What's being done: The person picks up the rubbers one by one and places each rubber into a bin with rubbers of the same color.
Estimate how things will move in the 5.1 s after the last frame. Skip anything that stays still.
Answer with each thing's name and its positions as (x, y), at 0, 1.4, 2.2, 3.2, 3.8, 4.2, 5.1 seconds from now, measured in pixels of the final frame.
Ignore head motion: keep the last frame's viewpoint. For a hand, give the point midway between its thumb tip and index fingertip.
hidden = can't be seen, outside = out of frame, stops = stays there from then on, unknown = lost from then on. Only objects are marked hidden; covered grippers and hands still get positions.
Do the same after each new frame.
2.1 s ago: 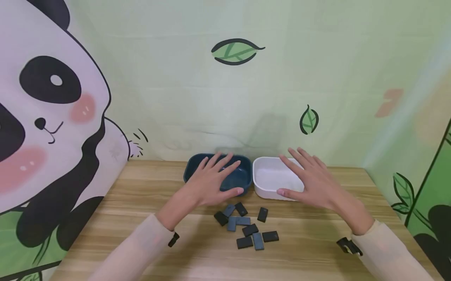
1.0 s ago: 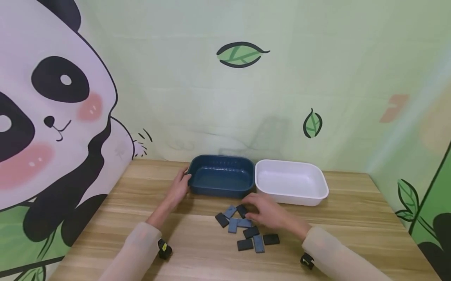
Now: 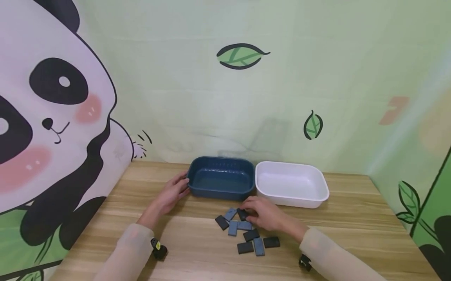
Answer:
black rubber: (242, 214) (234, 181) (215, 168) (215, 175) stops
right hand: (239, 208) (231, 178) (214, 165) (213, 173) (213, 173) (212, 172) (221, 174)

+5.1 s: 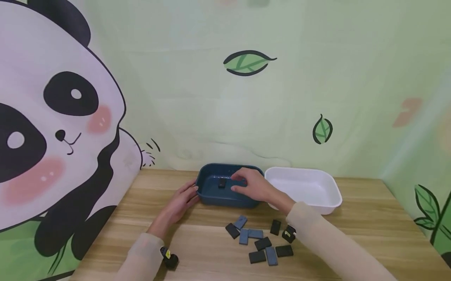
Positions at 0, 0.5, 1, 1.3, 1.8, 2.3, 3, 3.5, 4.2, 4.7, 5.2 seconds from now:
black rubber: (276, 226) (276, 226) (276, 226) (275, 227) (276, 227) (275, 226) (275, 222) (258, 202) (237, 180) (235, 180) (234, 183)
right hand: (229, 180) (254, 200) (267, 216) (269, 219) (268, 219) (268, 219) (268, 217) (253, 199) (234, 177) (232, 177) (231, 179)

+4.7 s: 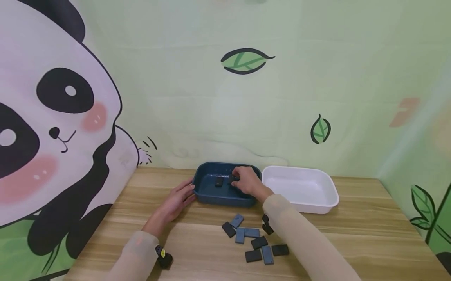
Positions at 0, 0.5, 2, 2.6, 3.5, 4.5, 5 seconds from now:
black rubber: (228, 229) (228, 229) (228, 229) (228, 229) (229, 229) (228, 229) (230, 208)
right hand: (229, 176) (228, 178) (226, 180) (225, 207) (224, 222) (224, 222) (227, 203)

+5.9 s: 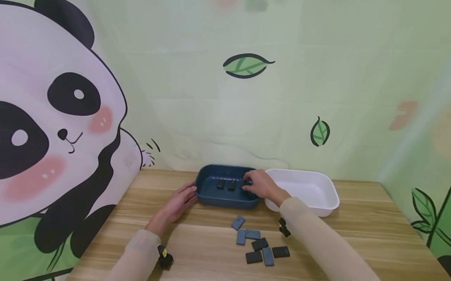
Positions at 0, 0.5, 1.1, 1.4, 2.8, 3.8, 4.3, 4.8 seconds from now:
right hand: (239, 181) (238, 182) (238, 182) (238, 182) (249, 211) (258, 236) (250, 236) (245, 236)

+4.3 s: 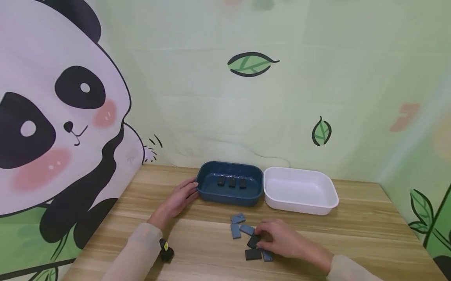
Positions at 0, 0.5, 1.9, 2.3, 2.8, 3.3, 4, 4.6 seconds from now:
black rubber: (254, 240) (253, 241) (254, 231) (241, 206) (229, 186) (223, 185) (220, 188) (220, 189)
right hand: (250, 232) (245, 232) (249, 223) (238, 200) (226, 181) (221, 181) (217, 182) (217, 184)

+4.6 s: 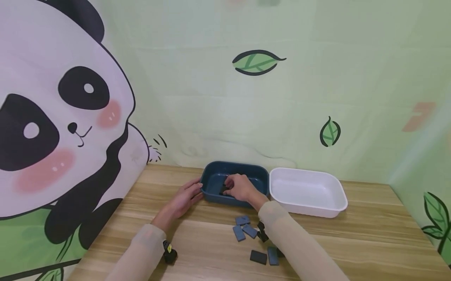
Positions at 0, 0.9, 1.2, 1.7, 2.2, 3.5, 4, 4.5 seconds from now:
black rubber: (259, 257) (259, 257) (259, 257) (259, 257) (256, 256) (258, 261) (252, 244) (244, 202)
right hand: (222, 185) (222, 180) (226, 183) (238, 212) (247, 246) (252, 253) (248, 236) (242, 198)

